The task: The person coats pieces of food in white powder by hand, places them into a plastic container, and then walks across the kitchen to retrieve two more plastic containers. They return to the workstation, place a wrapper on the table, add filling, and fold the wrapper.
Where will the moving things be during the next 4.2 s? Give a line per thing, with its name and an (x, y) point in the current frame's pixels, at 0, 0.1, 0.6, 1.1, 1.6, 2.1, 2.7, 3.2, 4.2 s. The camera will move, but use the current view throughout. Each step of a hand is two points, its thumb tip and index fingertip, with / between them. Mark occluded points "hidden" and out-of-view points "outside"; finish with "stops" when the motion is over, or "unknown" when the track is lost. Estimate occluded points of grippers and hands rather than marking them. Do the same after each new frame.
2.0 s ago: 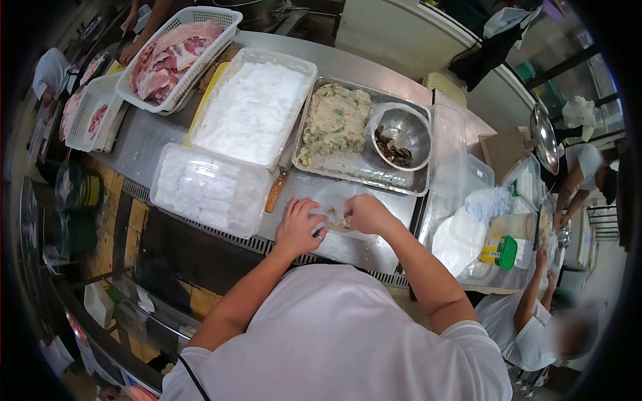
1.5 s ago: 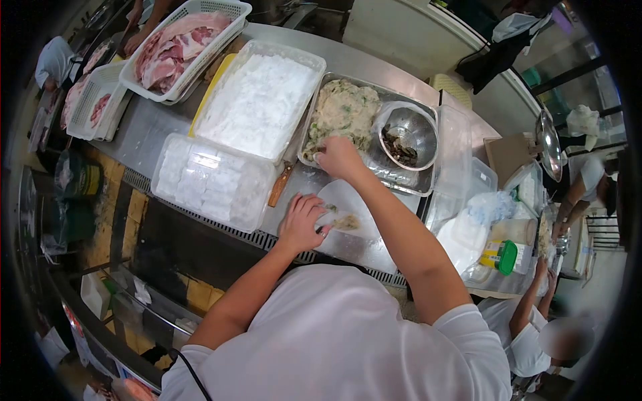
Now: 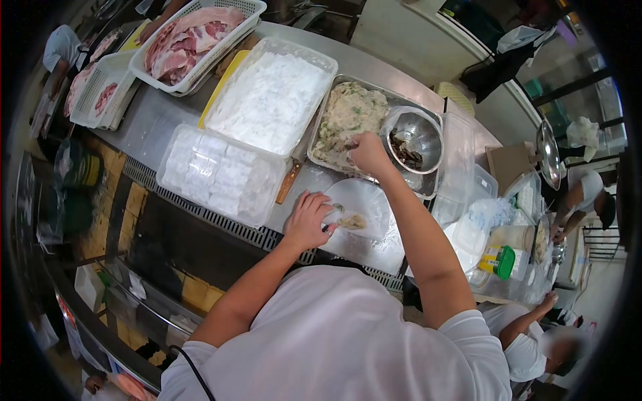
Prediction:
metal spoon: (349, 146) (352, 149) (328, 155) (336, 205) (344, 221) (359, 225) (376, 212) (321, 155) (322, 155)
right hand: (354, 152)/(351, 149) (357, 151)/(355, 148) (335, 162)/(331, 162) (343, 207)/(344, 202) (351, 224)/(347, 220) (357, 234)/(363, 223) (375, 218)/(374, 212) (334, 162)/(325, 158) (331, 161)/(330, 161)

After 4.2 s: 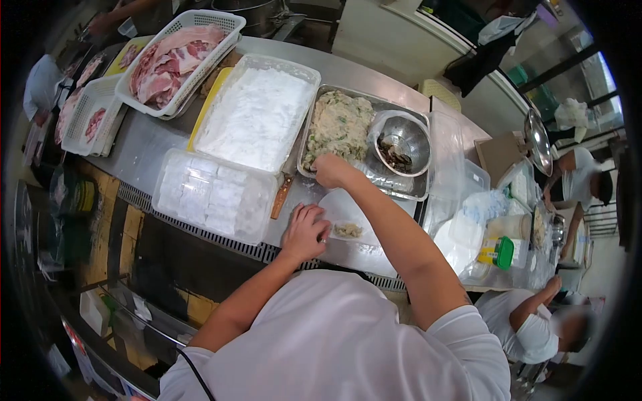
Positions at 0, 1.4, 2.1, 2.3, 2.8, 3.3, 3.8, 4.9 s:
round translucent wrapper: (348, 218) (348, 218) (348, 218) (348, 218) (350, 220) (351, 221) (352, 222) (350, 243)
metal spoon: (312, 167) (390, 141) hidden hidden hidden hidden hidden hidden
dark food slice: hidden hidden (365, 205) (345, 228) (348, 232) (348, 232) (348, 232) hidden
left hand: (323, 233)/(326, 227) (327, 232)/(330, 223) (326, 232)/(329, 223) (326, 232)/(329, 223) (326, 229)/(325, 218) (325, 218)/(319, 215) (340, 238)/(335, 238) (336, 270)/(351, 244)
right hand: (321, 173)/(320, 172) (405, 154)/(406, 149) (373, 209)/(368, 203) (353, 232)/(351, 228) (365, 234)/(366, 227) (374, 235)/(375, 237) (364, 245)/(366, 244) (360, 268)/(362, 248)

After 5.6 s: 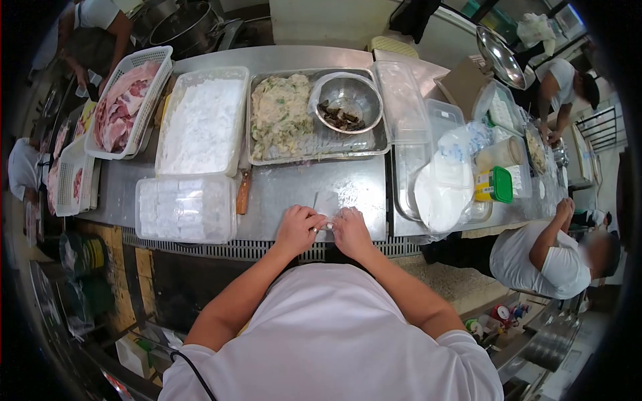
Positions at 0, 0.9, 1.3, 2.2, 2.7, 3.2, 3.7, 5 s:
round translucent wrapper: (329, 219) (328, 206) (329, 201) (318, 201) (326, 209) (328, 200) (319, 190) (198, 165)
left hand: (322, 224)/(324, 220) (322, 217)/(325, 203) (321, 218)/(327, 203) (321, 219)/(325, 205) (322, 218)/(326, 205) (322, 209)/(326, 197) (317, 194)/(316, 179) (290, 215)/(281, 198)
right hand: (334, 228)/(333, 221) (332, 216)/(332, 207) (334, 192)/(340, 170) (321, 189)/(300, 171) (353, 202)/(334, 186) (332, 213)/(329, 200) (330, 204)/(328, 182) (209, 161)/(209, 160)

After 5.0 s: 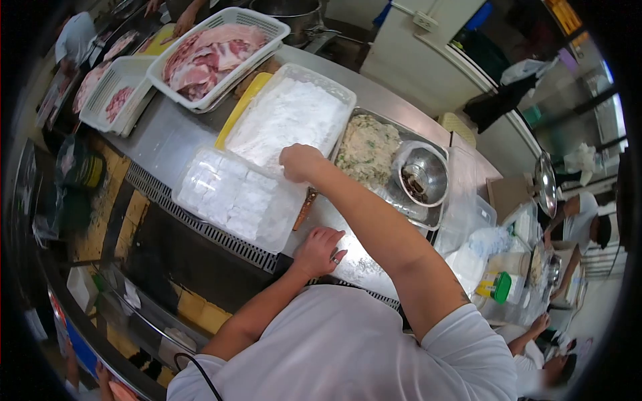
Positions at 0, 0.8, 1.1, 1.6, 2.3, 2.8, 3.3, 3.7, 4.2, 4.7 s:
round translucent wrapper: hidden (456, 282) (456, 282) (452, 283) (452, 285) (451, 282) (452, 292) (438, 275) (420, 267) (376, 249)
left hand: (343, 252)/(342, 234) (357, 266)/(364, 250) (365, 269)/(371, 255) (367, 273)/(373, 257) (363, 277)/(370, 260) (379, 281)/(387, 266) (424, 299)/(437, 286) (426, 293)/(439, 284) (397, 266)/(411, 266) (342, 265)/(358, 262)
right hand: (291, 167)/(289, 165) (435, 296)/(439, 293) (446, 295)/(446, 293) (434, 298)/(438, 293) (440, 291)/(442, 291) (447, 292)/(448, 296) (445, 300)/(448, 299) (433, 294)/(436, 291) (406, 286)/(412, 280) (374, 279)/(378, 272)

